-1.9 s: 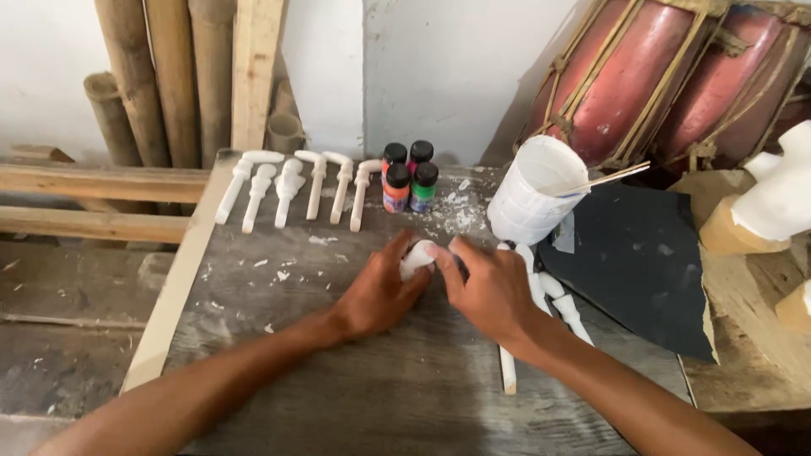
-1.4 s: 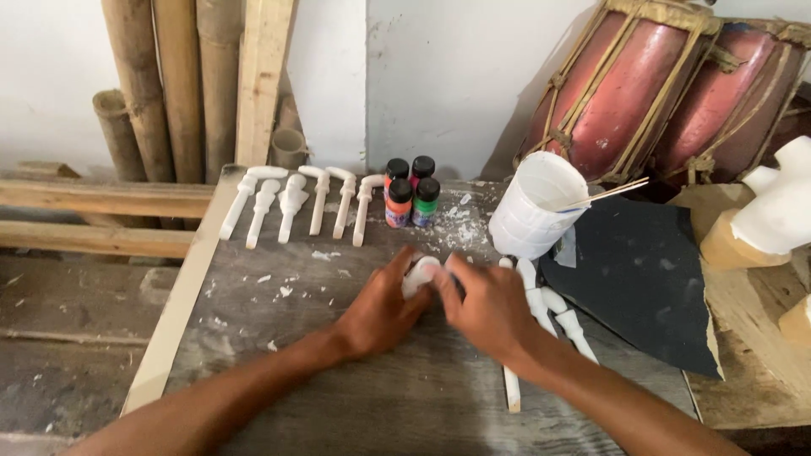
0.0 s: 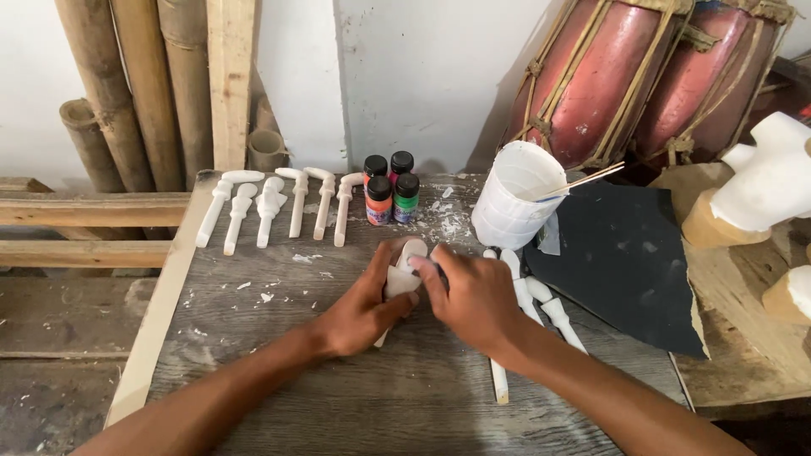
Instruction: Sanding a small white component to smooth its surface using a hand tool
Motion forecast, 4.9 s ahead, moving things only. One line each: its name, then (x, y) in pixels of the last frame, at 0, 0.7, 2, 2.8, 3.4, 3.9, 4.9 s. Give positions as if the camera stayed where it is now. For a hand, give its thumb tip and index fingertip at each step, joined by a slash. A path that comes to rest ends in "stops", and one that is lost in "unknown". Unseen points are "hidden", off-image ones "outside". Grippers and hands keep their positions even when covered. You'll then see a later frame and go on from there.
small folded gray sandpaper: hidden (425, 256) hidden (426, 273) (424, 272) (411, 271) (405, 265)
left hand: (404, 302)/(421, 248) (413, 295)/(421, 251) (392, 294)/(417, 252) (391, 283)/(421, 255) (402, 273)/(416, 254) (398, 273)/(416, 259) (393, 265)/(417, 256)
right hand: (415, 265)/(435, 272) (411, 265)/(428, 269) (408, 273)/(424, 278) (409, 271)/(423, 286) (424, 278)/(429, 281) (426, 283)/(425, 285) (428, 277)/(436, 295)

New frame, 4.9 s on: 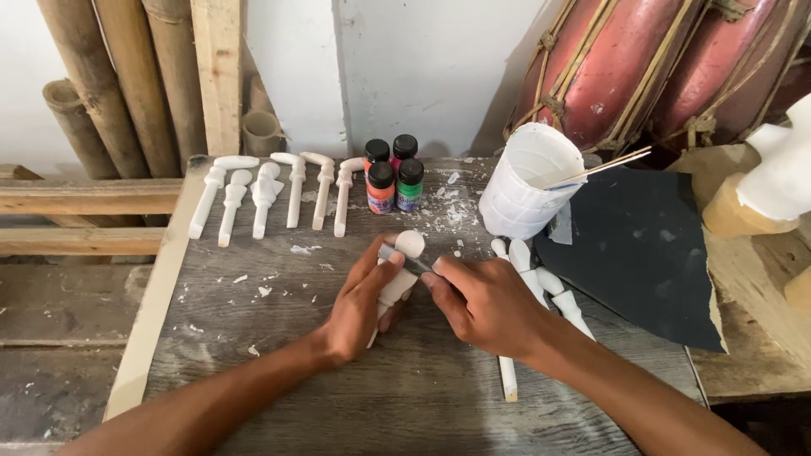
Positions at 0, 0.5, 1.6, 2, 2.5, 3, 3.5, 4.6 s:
left hand: (395, 260)/(421, 249) (375, 241)/(412, 237) (386, 265)/(417, 249) (393, 267)/(417, 256) (398, 270)/(420, 259) (402, 266)/(419, 254) (404, 255)/(422, 265) (386, 238)/(416, 283)

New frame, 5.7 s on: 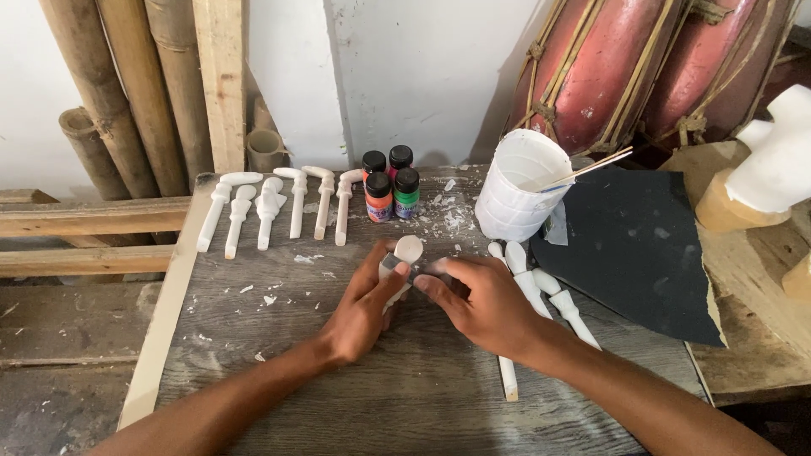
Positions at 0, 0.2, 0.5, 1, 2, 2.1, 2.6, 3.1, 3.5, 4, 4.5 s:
small folded gray sandpaper: (417, 269) (415, 265) (412, 267) (414, 268) (416, 271) (416, 272) (415, 268) (416, 264) (415, 263) (424, 252) (461, 237)
left hand: (399, 267)/(417, 257) (407, 270)/(421, 262) (403, 265)/(421, 266) (395, 261)/(422, 257) (407, 262)/(421, 268) (399, 251)/(418, 295) (383, 237)/(395, 315) (390, 241)/(393, 318) (390, 240)/(392, 319) (392, 243)/(400, 316) (390, 254)/(414, 241)
right hand: (423, 275)/(421, 276) (425, 271)/(429, 272) (424, 274)/(423, 271) (426, 273)/(427, 270) (425, 283)/(426, 280) (426, 284)/(426, 281) (434, 276)/(434, 279) (431, 280)/(430, 286) (428, 277)/(428, 271) (437, 260)/(431, 263) (463, 246)/(461, 237)

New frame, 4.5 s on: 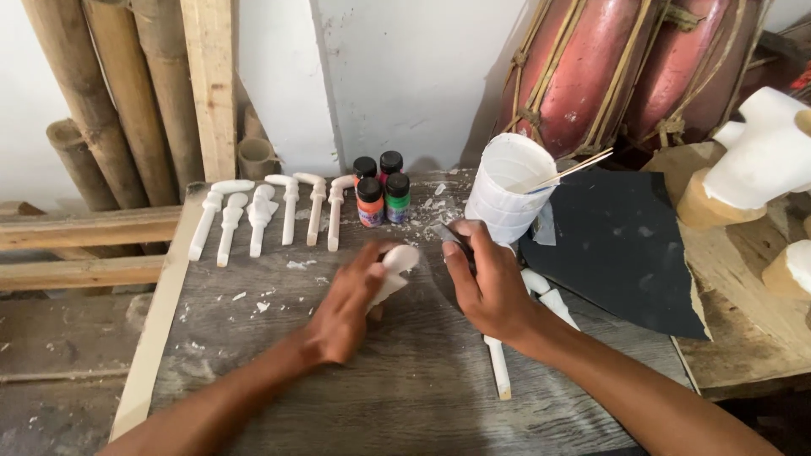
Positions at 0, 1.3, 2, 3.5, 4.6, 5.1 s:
white carved figurine limb: (390, 277) (406, 277) stops
small folded gray sandpaper: (451, 238) (435, 261) (436, 263) hidden (441, 276) (439, 280)
left hand: (382, 256)/(406, 243) (414, 294)/(418, 267) (419, 297)/(413, 277) (410, 295)/(406, 282) (416, 296)/(410, 278) (415, 297)/(410, 277)
right hand: (453, 247)/(451, 238) (428, 263)/(438, 268) (419, 268)/(431, 272) (414, 280)/(429, 289) (421, 270)/(437, 283) (415, 273)/(433, 285)

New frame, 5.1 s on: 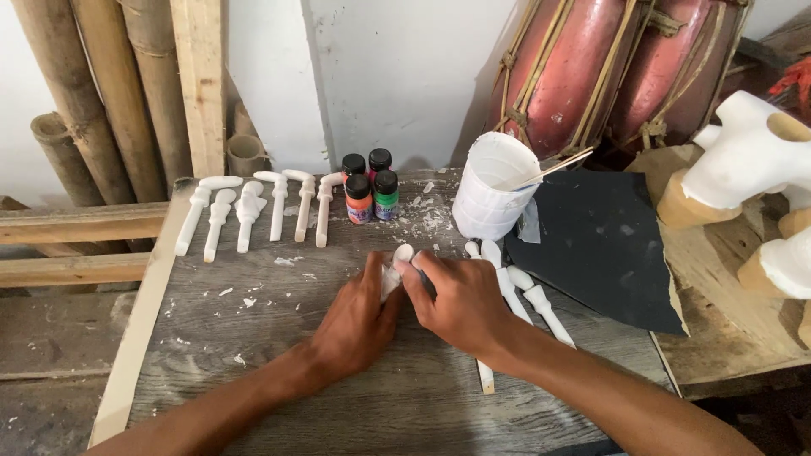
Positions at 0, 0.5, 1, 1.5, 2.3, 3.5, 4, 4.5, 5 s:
white carved figurine limb: (394, 272) (396, 269) (392, 270) (393, 268) (400, 287) (395, 285) (379, 272) (384, 265) (380, 262)
small folded gray sandpaper: (423, 274) (423, 271) (422, 269) (422, 267) (416, 252) (421, 242) (433, 252) (397, 278) (401, 271)
left hand: (401, 291)/(397, 272) (400, 292)/(397, 272) (399, 293)/(398, 275) (401, 289)/(397, 277) (414, 295)/(402, 299) (406, 294)/(404, 299) (375, 273)/(384, 252) (390, 280)/(392, 250) (392, 272)/(387, 246)
right hand: (400, 266)/(418, 279) (406, 277)/(409, 281) (397, 277)/(413, 288) (402, 264)/(420, 276) (423, 254)/(445, 280) (426, 253)/(428, 250) (437, 252)/(420, 242) (420, 268)/(405, 271) (421, 261)/(409, 266)

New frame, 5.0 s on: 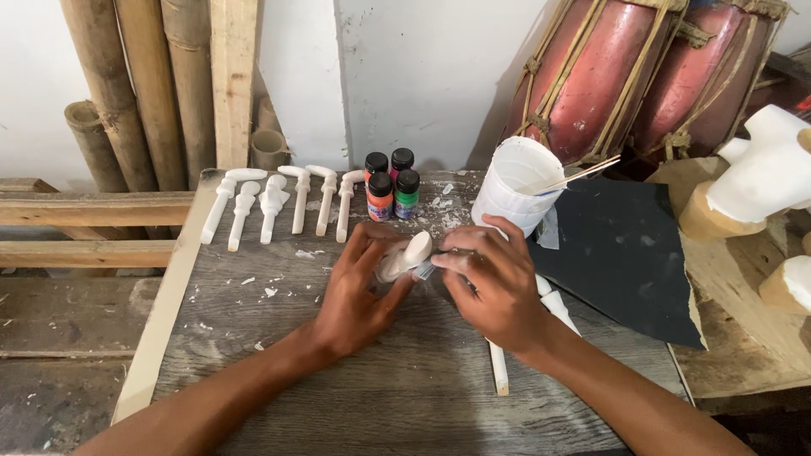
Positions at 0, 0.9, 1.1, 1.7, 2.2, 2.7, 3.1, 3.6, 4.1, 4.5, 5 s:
small folded gray sandpaper: (424, 269) (421, 269) (425, 271) (424, 266) (421, 276) (432, 262) (407, 280) (428, 262) (413, 283) (428, 262) (422, 270)
right hand: (444, 260)/(433, 264) (439, 258)/(432, 265) (437, 261)/(429, 269) (439, 261)/(428, 262) (436, 266)/(428, 274) (444, 250)/(441, 265) (434, 271)/(425, 282) (440, 248)/(438, 261) (436, 271)/(427, 281) (444, 249)/(438, 258) (438, 263)/(438, 270)

